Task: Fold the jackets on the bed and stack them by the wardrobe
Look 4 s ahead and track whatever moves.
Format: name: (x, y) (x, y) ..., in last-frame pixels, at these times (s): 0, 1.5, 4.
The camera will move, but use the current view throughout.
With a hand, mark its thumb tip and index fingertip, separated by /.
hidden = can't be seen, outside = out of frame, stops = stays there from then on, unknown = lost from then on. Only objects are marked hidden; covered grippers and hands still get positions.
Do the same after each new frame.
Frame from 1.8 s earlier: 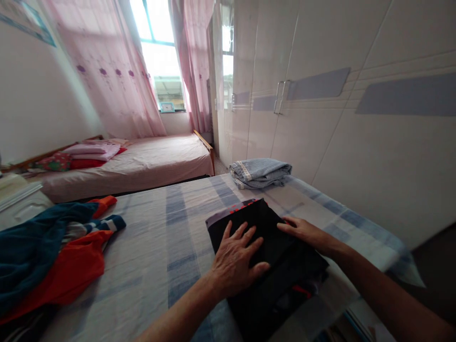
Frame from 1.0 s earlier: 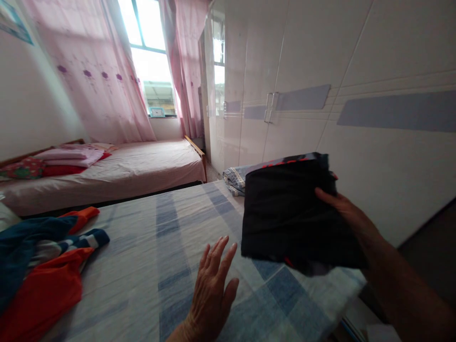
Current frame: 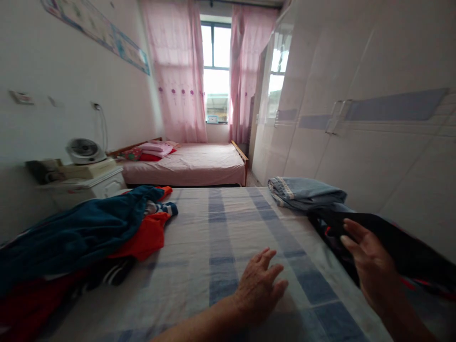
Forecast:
teal varsity jacket with gray sleeves: (85, 228) (80, 233) (231, 237)
left hand: (285, 285)/(285, 270) (83, 224)/(83, 224) (171, 257)/(174, 255)
right hand: (344, 239)/(348, 223) (258, 240)/(254, 233) (242, 186)/(237, 187)

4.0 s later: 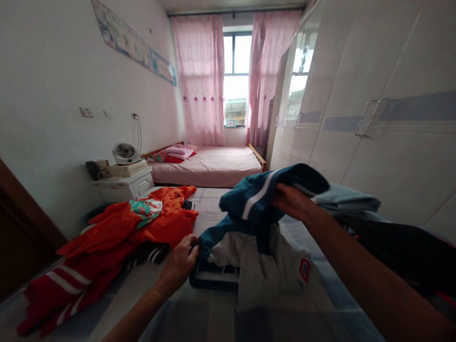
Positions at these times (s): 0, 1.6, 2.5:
teal varsity jacket with gray sleeves: (255, 233) (240, 249) (257, 247)
left hand: (202, 245)/(203, 244) (121, 222)/(126, 222) (230, 265)/(230, 239)
right hand: (265, 187)/(259, 188) (360, 233)/(355, 234) (272, 212)/(262, 203)

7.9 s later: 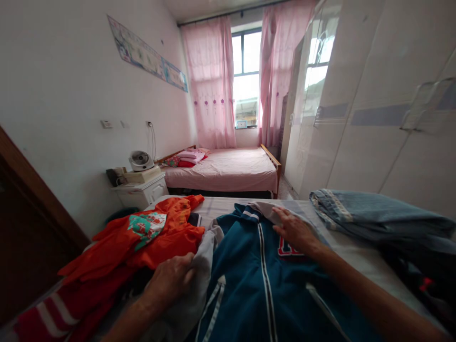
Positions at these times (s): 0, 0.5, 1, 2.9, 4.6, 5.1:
teal varsity jacket with gray sleeves: (264, 280) (251, 257) (263, 268) (268, 303) (270, 307) (265, 269)
left hand: (192, 269)/(194, 264) (174, 198)/(178, 200) (201, 206)/(204, 204) outside outside/(238, 316) (304, 303)/(303, 272)
right hand: (276, 226)/(272, 209) (261, 220)/(255, 218) (345, 196)/(358, 184) outside outside unknown

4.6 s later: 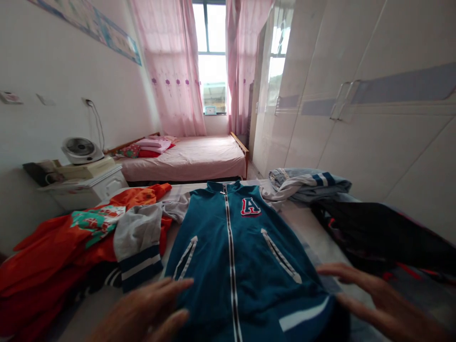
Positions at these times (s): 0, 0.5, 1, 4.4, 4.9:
teal varsity jacket with gray sleeves: (232, 261) (231, 238) (229, 229) (231, 237) (230, 235)
left hand: (194, 300)/(203, 274) (260, 254)/(260, 233) (257, 256)/(260, 233) unknown

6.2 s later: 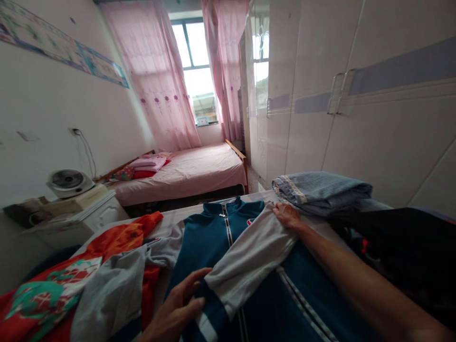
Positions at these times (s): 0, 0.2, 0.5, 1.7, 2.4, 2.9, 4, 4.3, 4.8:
teal varsity jacket with gray sleeves: (235, 271) (235, 273) (234, 278) (232, 286) (231, 291) (236, 289) (231, 293) (233, 283) (239, 284)
left hand: (203, 298)/(209, 273) (200, 299)/(206, 274) outside/(245, 297) (94, 292)/(102, 279) (219, 323)/(231, 311) (197, 307)/(207, 298) (246, 268)/(243, 248) unknown
right hand: (273, 209)/(276, 211) (273, 208)/(273, 204) (263, 217)/(266, 206) (262, 246)/(258, 231) (264, 249)/(262, 249) outside (253, 181)/(244, 178) (293, 250)/(279, 242) (300, 276)/(292, 263)

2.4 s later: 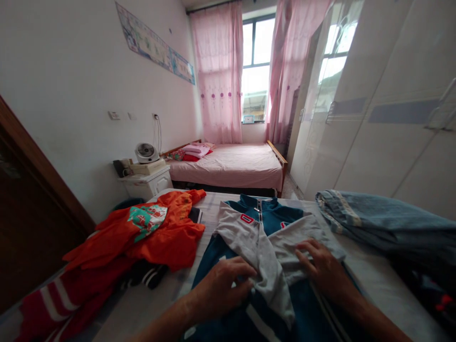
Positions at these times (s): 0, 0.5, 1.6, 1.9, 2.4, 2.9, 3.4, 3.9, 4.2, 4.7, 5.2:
teal varsity jacket with gray sleeves: (265, 268) (266, 271) (266, 268) (264, 265) (265, 272) (265, 273) (265, 278) (265, 283) (267, 282) stops
left hand: (252, 285)/(262, 283) (233, 268)/(241, 266) (277, 260)/(276, 243) unknown
right hand: (298, 252)/(295, 252) (274, 327)/(252, 316) (316, 179)/(306, 175) (337, 260)/(320, 249) (337, 291)/(326, 279) (335, 321)/(324, 308) (325, 288)/(319, 285) (337, 294)/(322, 280) (353, 318)/(340, 312) (315, 244)/(310, 230) (339, 279)/(325, 277)

